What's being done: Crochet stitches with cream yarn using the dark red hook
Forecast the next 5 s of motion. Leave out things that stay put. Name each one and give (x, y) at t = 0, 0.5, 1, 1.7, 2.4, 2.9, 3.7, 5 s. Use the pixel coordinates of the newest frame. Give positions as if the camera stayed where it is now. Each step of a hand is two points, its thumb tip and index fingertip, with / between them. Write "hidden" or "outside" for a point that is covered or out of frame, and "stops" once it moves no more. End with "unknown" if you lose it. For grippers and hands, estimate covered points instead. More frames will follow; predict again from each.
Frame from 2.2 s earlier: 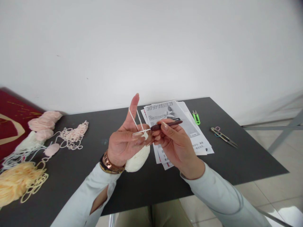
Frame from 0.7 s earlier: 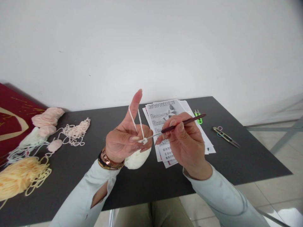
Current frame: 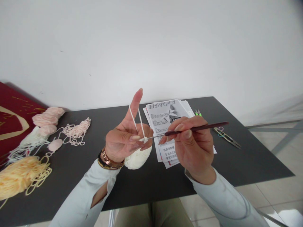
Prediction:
dark red crochet hook: (187, 131) (193, 135) (192, 149) (161, 163) (174, 153) (171, 141) (168, 131) (162, 132)
cream yarn crochet piece: (144, 140) (145, 138) (142, 135) (144, 140) (144, 138) (145, 137) (155, 152) (152, 146)
left hand: (140, 137)/(141, 92) (141, 137)/(141, 91) (140, 135)/(141, 91) (139, 141)/(136, 90) (139, 140)/(135, 87) (142, 138)/(141, 89) (154, 152)/(166, 111) (152, 145)/(156, 103)
right hand: (185, 130)/(181, 130) (186, 135)/(183, 134) (174, 146)/(175, 143) (159, 172)/(150, 172) (165, 154)/(163, 149) unknown

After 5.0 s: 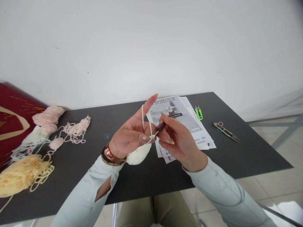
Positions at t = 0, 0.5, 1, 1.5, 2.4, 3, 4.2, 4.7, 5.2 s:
dark red crochet hook: (162, 125) (168, 126) (176, 124) (169, 124) (168, 128) (176, 132) (176, 123) (184, 129) (187, 132)
cream yarn crochet piece: (152, 139) (153, 126) (155, 126) (153, 127) (149, 128) (149, 132) (140, 133) stops
left hand: (152, 137)/(155, 97) (154, 127)/(147, 91) (154, 127)/(151, 94) (155, 125)/(144, 91) (143, 126)/(141, 91) (148, 130)/(147, 94) (138, 129)/(135, 83) stops
right hand: (161, 113)/(164, 129) (155, 127)/(153, 122) (159, 123)/(155, 119) (157, 124)/(153, 121) (154, 129)/(153, 125) (165, 125)/(155, 118) (177, 122)/(174, 121) (181, 131)/(178, 127) (180, 135)/(177, 131)

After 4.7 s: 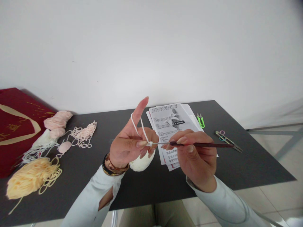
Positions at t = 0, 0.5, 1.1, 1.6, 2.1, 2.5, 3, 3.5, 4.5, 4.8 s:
dark red crochet hook: (190, 144) (193, 147) (197, 155) (198, 156) (201, 161) (201, 171) (183, 176) (170, 165) (203, 172) (202, 138)
cream yarn crochet piece: (150, 144) (149, 144) (150, 144) (150, 144) (150, 144) (150, 143) (150, 143) (158, 138) (156, 135) (155, 140)
left hand: (148, 144)/(146, 98) (148, 143)/(147, 98) (148, 142)/(146, 97) (148, 143)/(146, 98) (148, 142)/(147, 99) (148, 141)/(147, 97) (148, 141)/(142, 96) (155, 138)/(136, 97) (154, 134)/(129, 94) (155, 137)/(138, 95)
right hand: (188, 145)/(185, 142) (187, 149)/(184, 146) (186, 155)/(183, 151) (188, 156)/(185, 152) (185, 158)/(180, 154) (184, 166)/(177, 160) (168, 170)/(164, 168) (165, 164)/(157, 164) (180, 157)/(172, 154) (194, 139)/(189, 136)

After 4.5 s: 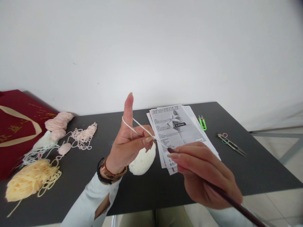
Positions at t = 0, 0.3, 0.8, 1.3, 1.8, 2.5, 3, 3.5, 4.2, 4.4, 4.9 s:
dark red crochet hook: (204, 180) (203, 143) (175, 136) (174, 135) (172, 132) (173, 142) (183, 139) (185, 139) (173, 135) (173, 133) (184, 131)
cream yarn crochet piece: (154, 139) (154, 144) (158, 141) (160, 140) (159, 139) (153, 142) (153, 145) (151, 147) (163, 141) (164, 139) (174, 138)
left hand: (153, 137)/(127, 96) (153, 141)/(137, 98) (158, 141)/(137, 100) (159, 143)/(149, 106) (162, 138)/(144, 101) (154, 138)/(144, 103) (155, 141)/(138, 96) (153, 143)/(131, 94) (165, 140)/(146, 103) (158, 132)/(151, 106) (136, 117)/(143, 128)
right hand: (179, 163)/(170, 160) (194, 144)/(189, 141) (176, 132)/(170, 131) (175, 133)/(172, 129) (172, 131)/(172, 130) (168, 144)/(169, 141) (181, 139)/(181, 134) (184, 140)/(185, 136) (165, 132)/(163, 130) (163, 134)/(163, 132) (170, 132)/(171, 129)

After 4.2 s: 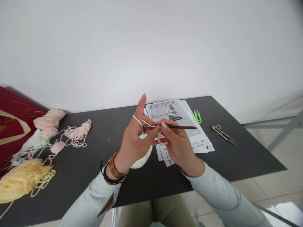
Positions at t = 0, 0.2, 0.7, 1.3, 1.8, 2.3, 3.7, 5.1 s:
dark red crochet hook: (169, 127) (170, 125) (180, 123) (171, 114) (173, 116) (173, 117) (166, 119) (168, 118)
cream yarn crochet piece: (160, 134) (161, 132) (171, 130) (161, 129) (165, 127) (164, 123) (153, 128) (150, 130)
left hand: (162, 132)/(142, 96) (154, 124)/(147, 99) (132, 111)/(139, 121) (135, 106)/(142, 104) (100, 94)/(121, 79) (149, 127)/(154, 96) (156, 124)/(133, 93) (152, 125)/(126, 89)
right hand: (162, 125)/(159, 123) (160, 127)/(160, 124) (167, 124)/(167, 121) (155, 126)/(153, 121) (161, 122)/(160, 118) (164, 119)/(162, 117) (163, 116)/(163, 118) (171, 116)/(168, 115)

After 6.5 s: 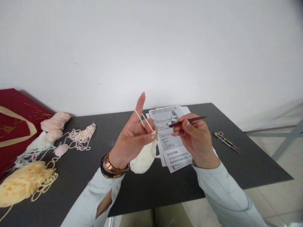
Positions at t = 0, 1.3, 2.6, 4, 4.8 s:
dark red crochet hook: (181, 123) (172, 126) (173, 123) (184, 127) (169, 122)
left hand: (158, 136)/(143, 95) (160, 131)/(147, 96) (159, 129)/(139, 96) (155, 136)/(150, 101) (161, 133)/(152, 102)
right hand: (183, 120)/(180, 120) (170, 124)/(172, 124) (174, 120)/(174, 120) (182, 128)/(184, 127) (172, 117)/(170, 119)

